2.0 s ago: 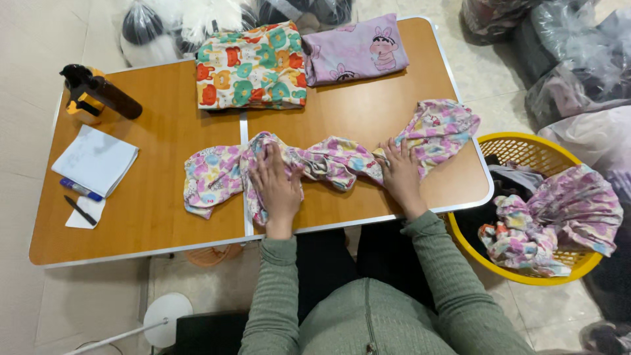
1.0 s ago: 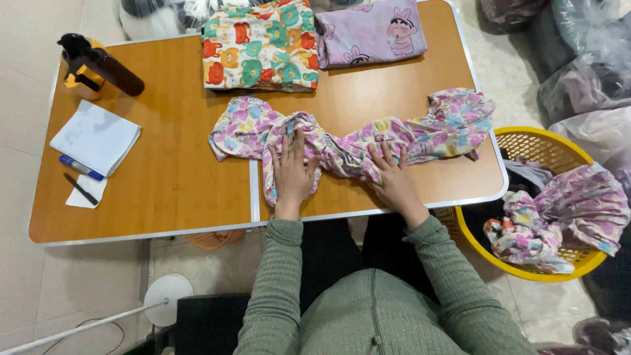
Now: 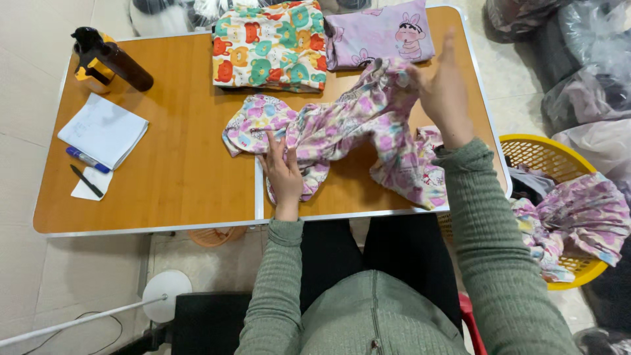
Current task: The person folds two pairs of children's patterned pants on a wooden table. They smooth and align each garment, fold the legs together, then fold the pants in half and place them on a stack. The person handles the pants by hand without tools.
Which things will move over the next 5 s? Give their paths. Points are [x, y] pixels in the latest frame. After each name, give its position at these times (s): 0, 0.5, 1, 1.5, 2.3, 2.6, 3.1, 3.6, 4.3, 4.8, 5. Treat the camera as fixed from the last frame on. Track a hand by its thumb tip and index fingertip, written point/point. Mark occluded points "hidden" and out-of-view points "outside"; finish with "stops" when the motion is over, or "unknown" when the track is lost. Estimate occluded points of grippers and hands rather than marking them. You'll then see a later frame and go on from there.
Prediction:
pink patterned children's pants: [345, 128] [347, 137] [349, 152] [351, 158] [351, 118] [358, 126] [360, 139] [366, 123] [366, 134] [362, 139] [359, 149]
left hand: [292, 150]/[267, 132] [310, 155]/[283, 133] [319, 169]/[282, 148] [304, 150]/[296, 131] [302, 131]/[284, 111] [334, 190]/[295, 167] [349, 143]/[321, 115] [343, 130]/[314, 103] [358, 175]/[329, 146] [330, 164]/[308, 134] [318, 158]/[297, 128]
right hand: [409, 68]/[444, 29] [375, 175]/[392, 146] [385, 155]/[411, 128] [382, 124]/[378, 107] [374, 164]/[383, 134] [373, 169]/[388, 141] [370, 147]/[378, 120] [379, 138]/[395, 113] [396, 220]/[394, 188] [445, 191]/[414, 179] [409, 184]/[379, 174]

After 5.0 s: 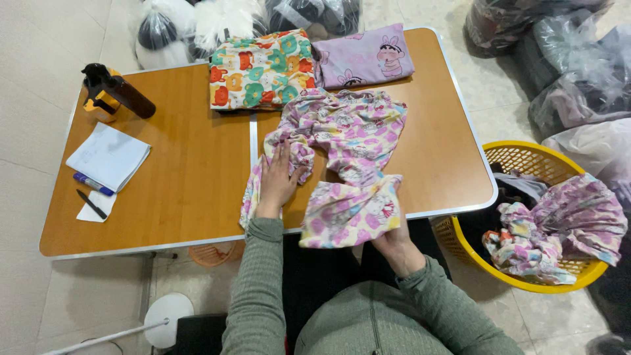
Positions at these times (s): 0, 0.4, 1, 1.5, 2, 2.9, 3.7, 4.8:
pink patterned children's pants: [343, 156] [327, 158] [316, 156] [349, 157] [347, 159] [345, 161] [328, 160] [327, 151]
left hand: [305, 167]/[284, 139] [297, 162]/[269, 139] [326, 194]/[310, 164] [337, 198]/[298, 175] [290, 182]/[265, 147] [228, 164]/[220, 152] [217, 152]/[217, 148] [295, 183]/[286, 153]
right hand: [391, 186]/[362, 179] [385, 199]/[401, 177] [382, 145]/[393, 122] [392, 163]/[412, 140] [378, 139]/[393, 112] [409, 138]/[436, 121] [411, 100]/[406, 98] [391, 152]/[414, 121]

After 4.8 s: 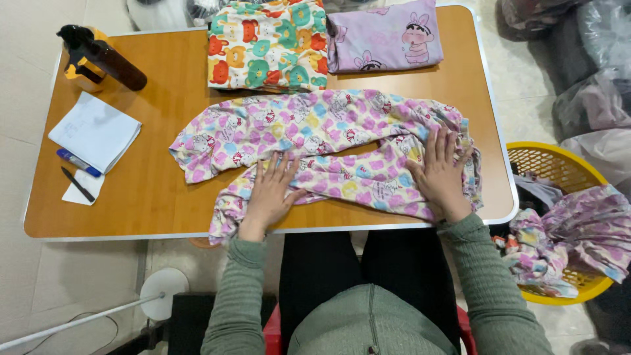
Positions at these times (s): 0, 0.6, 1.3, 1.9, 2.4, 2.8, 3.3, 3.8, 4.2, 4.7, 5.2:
pink patterned children's pants: [340, 158] [341, 169] [333, 153] [333, 168] [333, 161] [324, 151] [317, 158] [324, 152] stops
left hand: [305, 190]/[298, 158] [248, 208]/[210, 186] [201, 179]/[197, 169] [179, 211]/[178, 206] [298, 202]/[271, 175] [276, 178]/[263, 154] [310, 193]/[301, 171] [363, 205]/[345, 166] [355, 201]/[337, 167] [424, 230]/[435, 200] [421, 233]/[436, 210]
right hand: [408, 163]/[435, 131] [403, 202]/[421, 169] [440, 169]/[436, 155] [444, 184]/[445, 179] [395, 168]/[414, 143] [378, 165]/[393, 138] [429, 186]/[446, 166] [444, 185]/[462, 165] [447, 200]/[460, 171] [446, 202]/[462, 175] [440, 129]/[449, 114]

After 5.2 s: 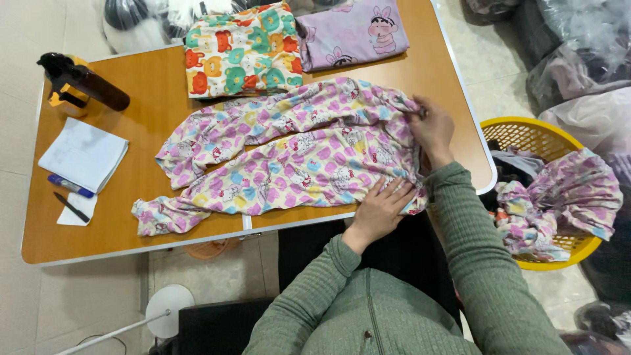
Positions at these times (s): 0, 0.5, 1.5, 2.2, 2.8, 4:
pink patterned children's pants: [301, 148] [310, 156] [319, 168] [307, 174] [308, 174] [313, 171]
left hand: [402, 215]/[413, 191] [415, 231]/[417, 209] [298, 167]/[278, 143] [218, 170]/[187, 158] [232, 133]/[232, 135] [176, 157]/[169, 156]
right hand: [411, 112]/[418, 96] [442, 110]/[452, 96] [398, 164]/[402, 124] [375, 143]/[396, 109] [385, 106]/[387, 87] [396, 102]/[412, 77]

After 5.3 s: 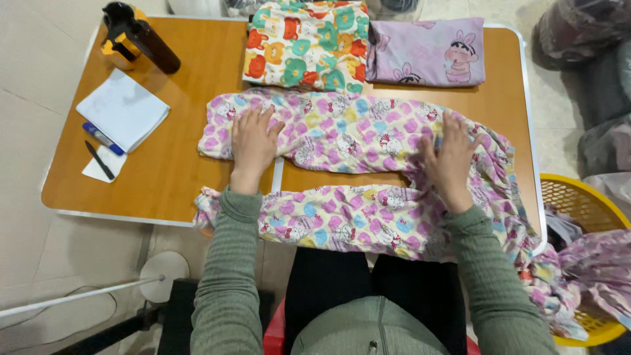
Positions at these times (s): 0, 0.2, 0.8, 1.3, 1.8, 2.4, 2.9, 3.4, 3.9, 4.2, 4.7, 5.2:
pink patterned children's pants: [365, 173] [365, 176] [368, 177] [365, 173] [360, 180] [349, 171] [347, 167] [349, 167] [347, 164] [342, 165] [346, 172] [373, 179]
left hand: [279, 127]/[266, 109] [268, 143]/[240, 118] [303, 139]/[281, 116] [289, 132]/[268, 109] [325, 194]/[307, 160] [311, 175]/[298, 146] [307, 177]/[295, 152] [334, 176]/[315, 147] [402, 218]/[392, 183] [402, 222]/[392, 186] [398, 245]/[398, 206] [375, 243]/[391, 229]
right hand: [425, 137]/[447, 113] [416, 166]/[447, 134] [404, 160]/[420, 127] [421, 156]/[431, 128] [426, 203]/[445, 176] [408, 194]/[430, 170] [409, 179]/[425, 155] [413, 179]/[428, 157] [467, 180]/[481, 166] [488, 194]/[507, 186] [487, 257]/[488, 238] [514, 250]/[521, 227]

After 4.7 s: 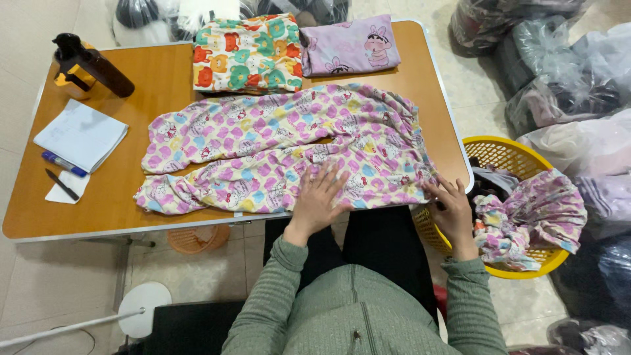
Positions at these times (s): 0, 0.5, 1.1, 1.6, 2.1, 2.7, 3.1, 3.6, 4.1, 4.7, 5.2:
pink patterned children's pants: [294, 151] [316, 149] [288, 147] [290, 153] [290, 154] [284, 151] [285, 151] [286, 148] [293, 148] [315, 157] [313, 150]
left hand: [351, 205]/[345, 171] [327, 203]/[338, 188] [370, 158]/[367, 129] [369, 181]/[361, 156] [382, 164]/[385, 159] [383, 144]/[388, 139] [381, 150]/[388, 141] [385, 154]/[382, 148] [414, 134]/[415, 129] [318, 152]/[314, 144] [254, 162]/[252, 158]
right hand: [429, 201]/[425, 183] [446, 187]/[447, 167] [413, 130]/[423, 115] [427, 139]/[433, 130] [422, 148]/[432, 136] [398, 160]/[410, 138] [399, 153]/[407, 138] [406, 146]/[411, 134] [409, 153]/[424, 132] [455, 128]/[472, 109] [401, 130]/[397, 118]

